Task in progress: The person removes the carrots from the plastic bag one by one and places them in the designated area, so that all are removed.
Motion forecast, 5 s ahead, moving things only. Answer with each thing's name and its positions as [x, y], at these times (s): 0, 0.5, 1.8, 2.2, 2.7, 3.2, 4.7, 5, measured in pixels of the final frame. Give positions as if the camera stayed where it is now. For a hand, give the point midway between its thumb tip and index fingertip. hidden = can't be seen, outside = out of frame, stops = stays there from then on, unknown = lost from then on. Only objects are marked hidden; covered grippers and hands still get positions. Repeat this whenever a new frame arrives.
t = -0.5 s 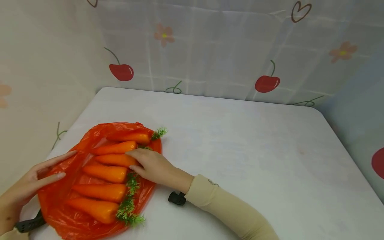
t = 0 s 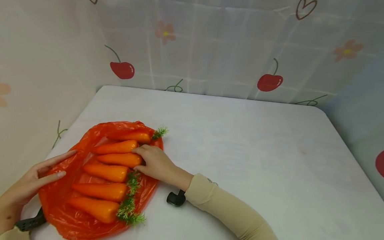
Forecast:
orange toy carrot: [121, 159] [122, 159] [190, 128] [206, 127] stops
right hand: [134, 160] [134, 159] [202, 131] [217, 128] [221, 126] [221, 124] [160, 129] [135, 143]

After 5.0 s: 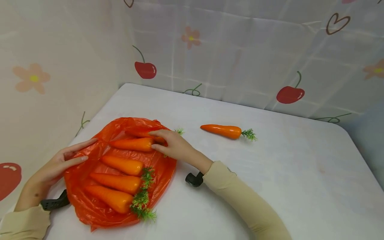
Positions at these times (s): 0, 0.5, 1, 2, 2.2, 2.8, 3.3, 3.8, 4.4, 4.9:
orange toy carrot: [134, 145] [132, 147] [133, 146] [138, 149] [142, 148] [157, 146] [177, 141] [208, 141] [221, 146] [224, 145]
right hand: [152, 141] [145, 147] [144, 146] [150, 147] [154, 145] [171, 142] [193, 139] [223, 140] [236, 144] [238, 144]

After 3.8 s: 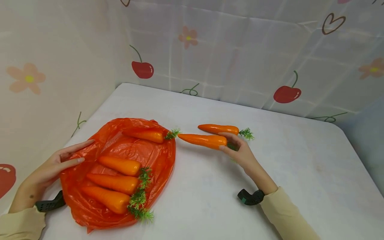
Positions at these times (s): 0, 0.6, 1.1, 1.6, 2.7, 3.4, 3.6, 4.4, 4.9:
orange toy carrot: [206, 141] [219, 146] [221, 144] [222, 142] stops
right hand: [221, 140] [234, 144] [236, 144] [238, 142] [238, 141] [243, 136] [226, 133] [140, 153] [128, 161]

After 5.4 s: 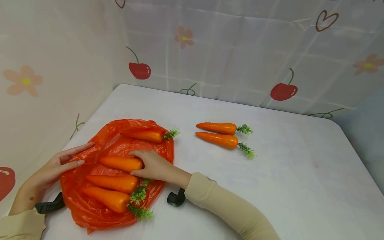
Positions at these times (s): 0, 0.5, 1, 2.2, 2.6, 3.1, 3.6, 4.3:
orange toy carrot: [124, 163] [134, 161] [153, 148] [207, 145] [216, 150] [218, 154] [220, 152] [220, 150]
right hand: [131, 164] [141, 160] [163, 150] [216, 149] [225, 152] [228, 156] [231, 154] [236, 151]

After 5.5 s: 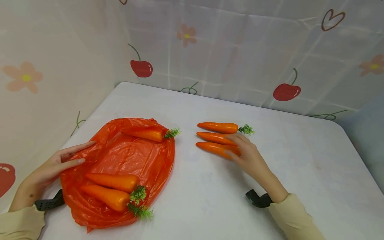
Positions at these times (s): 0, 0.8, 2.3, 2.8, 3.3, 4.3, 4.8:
orange toy carrot: [116, 182] [116, 182] [114, 182] [117, 179] [125, 172] [154, 159] [165, 156]
right hand: [225, 146] [150, 151] [115, 189] [123, 184] [132, 176] [160, 159] [172, 157]

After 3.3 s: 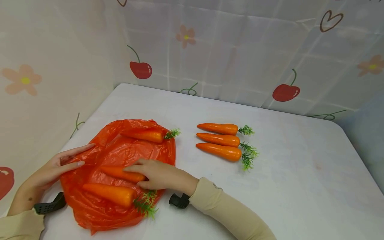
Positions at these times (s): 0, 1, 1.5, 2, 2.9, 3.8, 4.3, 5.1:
orange toy carrot: [125, 174] [155, 160] [165, 157] [178, 156] [206, 158] [218, 167] [221, 165] [222, 165]
right hand: [132, 177] [161, 161] [172, 159] [187, 158] [215, 160] [227, 170] [232, 169] [239, 165]

